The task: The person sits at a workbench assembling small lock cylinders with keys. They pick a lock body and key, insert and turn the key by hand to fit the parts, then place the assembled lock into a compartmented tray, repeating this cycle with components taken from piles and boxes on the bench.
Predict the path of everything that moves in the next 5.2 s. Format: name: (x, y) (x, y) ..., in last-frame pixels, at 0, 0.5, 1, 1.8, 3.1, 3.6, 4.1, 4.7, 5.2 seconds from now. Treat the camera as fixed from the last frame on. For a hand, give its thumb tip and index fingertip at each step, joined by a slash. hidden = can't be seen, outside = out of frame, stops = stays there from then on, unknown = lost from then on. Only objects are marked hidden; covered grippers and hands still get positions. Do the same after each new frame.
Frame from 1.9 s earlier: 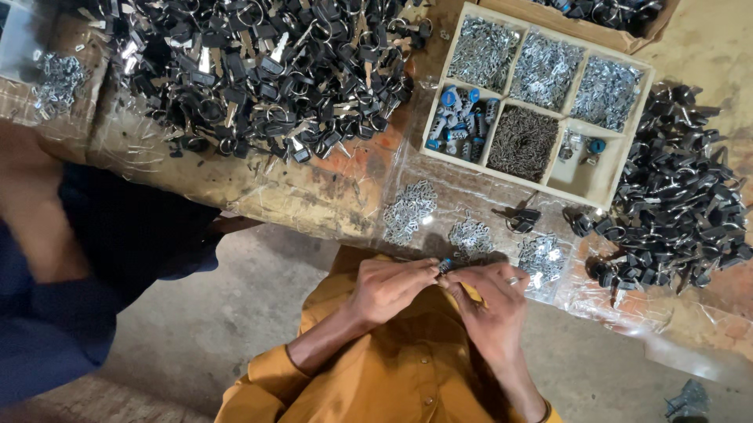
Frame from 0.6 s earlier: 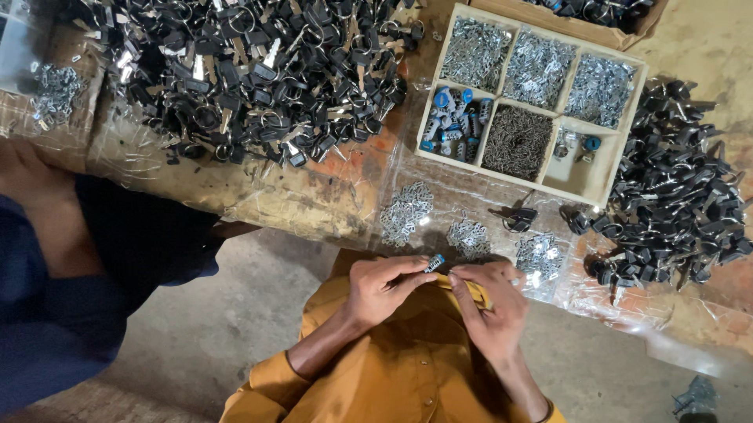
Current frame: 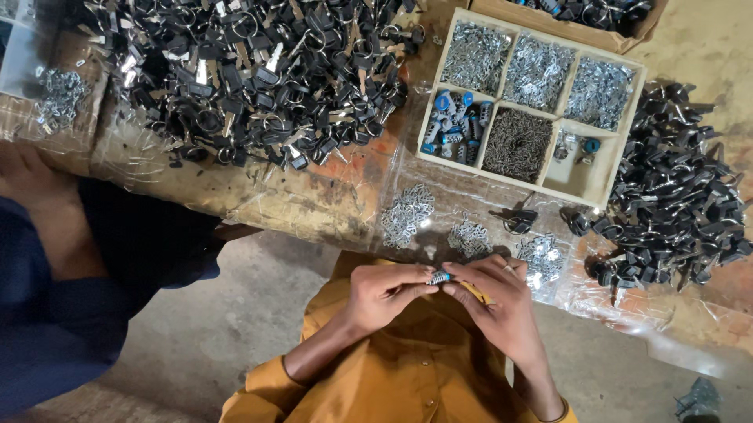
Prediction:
blue-capped lock cylinder: (440, 277) (439, 291) stops
left hand: (431, 287)/(428, 272) (434, 294)/(432, 285) (428, 290)/(425, 278) (428, 295)/(420, 281) (435, 302)/(432, 279) (432, 295)/(396, 291) (433, 293)/(399, 286) (435, 289)/(425, 278) (432, 295)/(412, 285)
right hand: (447, 294)/(451, 267) (450, 305)/(449, 285) (449, 301)/(450, 281) (448, 303)/(448, 283) (449, 302)/(451, 283) (443, 305)/(446, 284) (447, 303)/(450, 282) (450, 298)/(449, 278) (447, 301)/(448, 284)

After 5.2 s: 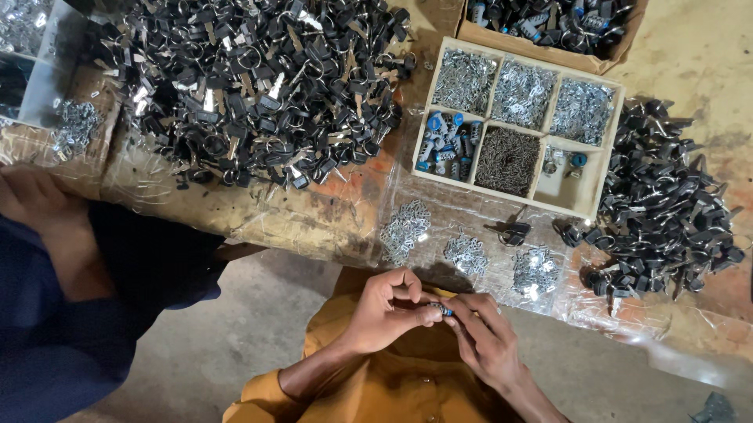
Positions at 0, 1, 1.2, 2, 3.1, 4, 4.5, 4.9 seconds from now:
blue-capped lock cylinder: (440, 309) (438, 300) (438, 302) (439, 304) (428, 270) (433, 266) stops
black-headed keys on a ring: (512, 231) (512, 231) (512, 231) (512, 231) (528, 313) (425, 273) stops
left hand: (433, 311)/(413, 302) (430, 311)/(425, 282) (434, 302)/(408, 293) (432, 305)/(401, 302) (419, 277)/(420, 268) (419, 281)/(421, 268) (422, 284)/(424, 276) (424, 283)/(424, 278)
right hand: (448, 317)/(448, 300) (449, 308)/(446, 290) (447, 309)/(445, 291) (449, 310)/(445, 292) (545, 328)/(552, 315) (436, 281)/(442, 271) (435, 285)/(438, 278) (433, 283)/(435, 281)

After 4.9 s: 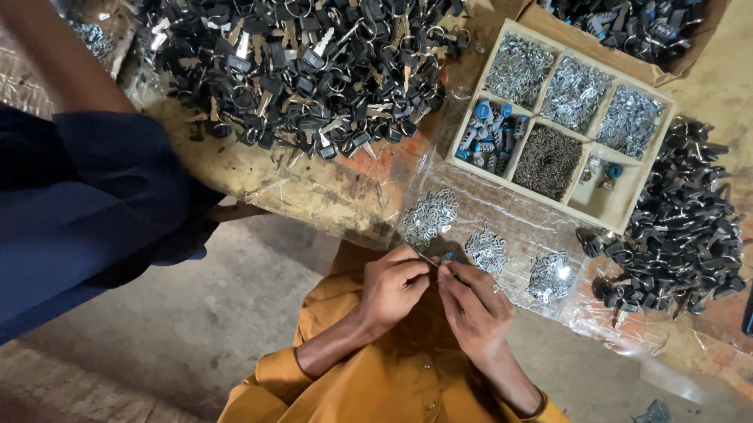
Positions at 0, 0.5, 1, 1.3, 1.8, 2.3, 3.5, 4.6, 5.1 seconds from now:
blue-capped lock cylinder: (444, 260) (444, 262) (443, 262) (444, 264) (439, 292) (437, 299) (432, 287) hidden hidden
black-headed keys on a ring: (435, 264) (473, 273) (444, 267) hidden hidden hidden hidden hidden hidden
left hand: (429, 272)/(431, 267) (437, 272)/(434, 258) (430, 273)/(432, 262) (437, 275)/(433, 261) (435, 298)/(439, 285) (430, 299)/(401, 290) (424, 283)/(385, 273) unknown
right hand: (442, 273)/(446, 272) (470, 275)/(480, 268) (448, 273)/(455, 264) (480, 279)/(477, 271) (445, 302)/(446, 282) (441, 308)/(444, 287) (446, 297)/(444, 288) outside outside

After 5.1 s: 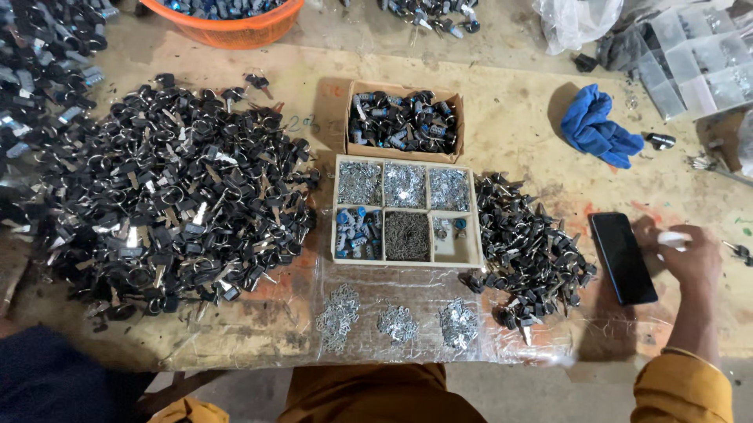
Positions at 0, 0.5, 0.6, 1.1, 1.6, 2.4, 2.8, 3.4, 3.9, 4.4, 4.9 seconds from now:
white earbud case: (673, 239) (531, 289) (463, 314) (397, 328) (387, 331) (425, 319) (607, 260) (596, 259) stops
white earbud: hidden hidden (309, 378) (369, 349) (377, 333) hidden hidden hidden hidden hidden hidden
black-headed keys on a ring: (473, 281) (473, 281) (473, 281) (473, 281) (473, 281) (473, 281) (473, 281) (480, 280) (485, 279) (497, 280) (434, 283)
right hand: (641, 220)/(671, 210) (539, 288)/(533, 268) (467, 309)/(462, 297) (403, 313)/(400, 311) (397, 315)/(385, 313) (430, 329)/(428, 305) (603, 257)/(626, 249) (459, 284)/(472, 277) (481, 285)/(492, 272) (498, 282)/(502, 276) (438, 293)/(444, 280)

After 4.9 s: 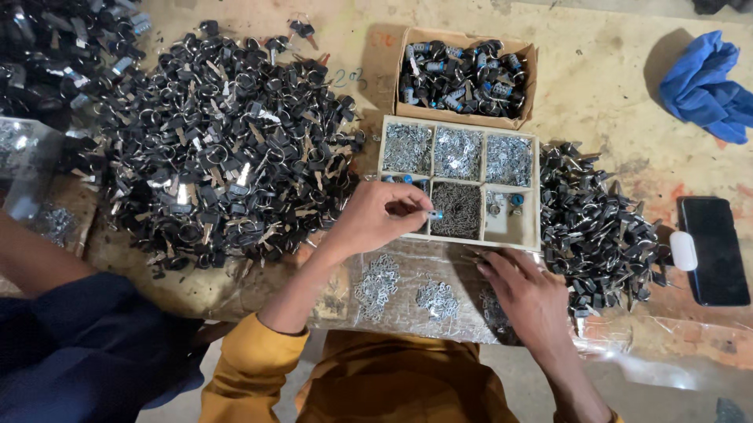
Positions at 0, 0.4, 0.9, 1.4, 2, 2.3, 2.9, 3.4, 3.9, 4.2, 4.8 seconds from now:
blue-capped lock cylinder: (433, 215) (450, 215) (442, 206) (443, 215) (447, 210) (447, 210) (443, 213) (441, 218) stops
left hand: (423, 219)/(430, 208) (440, 224)/(445, 207) (437, 217)/(439, 196) (442, 223)/(439, 207) (439, 221)/(439, 206) (441, 221)/(439, 205) (441, 221)/(439, 206) (439, 226)/(437, 209) stops
right hand: (484, 270)/(492, 257) (465, 228)/(468, 221) (465, 203)/(467, 199) (457, 215)/(457, 205) (460, 221)/(462, 207) (460, 218)/(462, 207) (456, 217)/(458, 206) (455, 226)/(452, 212) (472, 243)/(451, 216) (469, 241)/(451, 217) (460, 229)/(450, 214)

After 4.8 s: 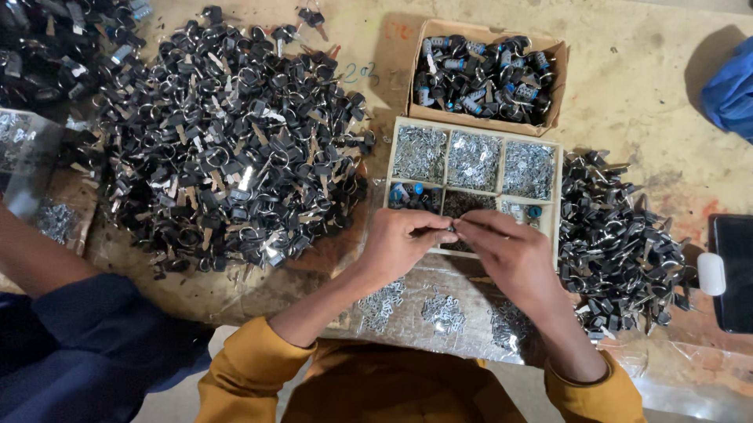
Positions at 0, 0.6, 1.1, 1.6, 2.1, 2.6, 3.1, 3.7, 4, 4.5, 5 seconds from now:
blue-capped lock cylinder: (452, 228) (458, 220) (453, 225) (454, 223) (459, 221) (457, 222) (457, 220) (455, 222) (457, 219) (454, 214) (400, 300)
left hand: (448, 233)/(450, 219) (447, 227)/(449, 213) (449, 231)/(449, 215) (447, 230)/(446, 220) (448, 229)/(446, 219) (447, 230)/(446, 220) (447, 229)/(443, 220) (447, 229)/(445, 220) (447, 229)/(445, 219) (444, 224)/(441, 213) (392, 309)/(385, 293)
right hand: (473, 237)/(463, 221) (484, 218)/(485, 206) (467, 230)/(457, 221) (470, 226)/(463, 212) (471, 228)/(473, 216) (466, 223)/(465, 214) (472, 223)/(470, 211) (469, 225)/(469, 212) (482, 227)/(469, 197) (502, 292)/(506, 277) (433, 339)/(452, 304)

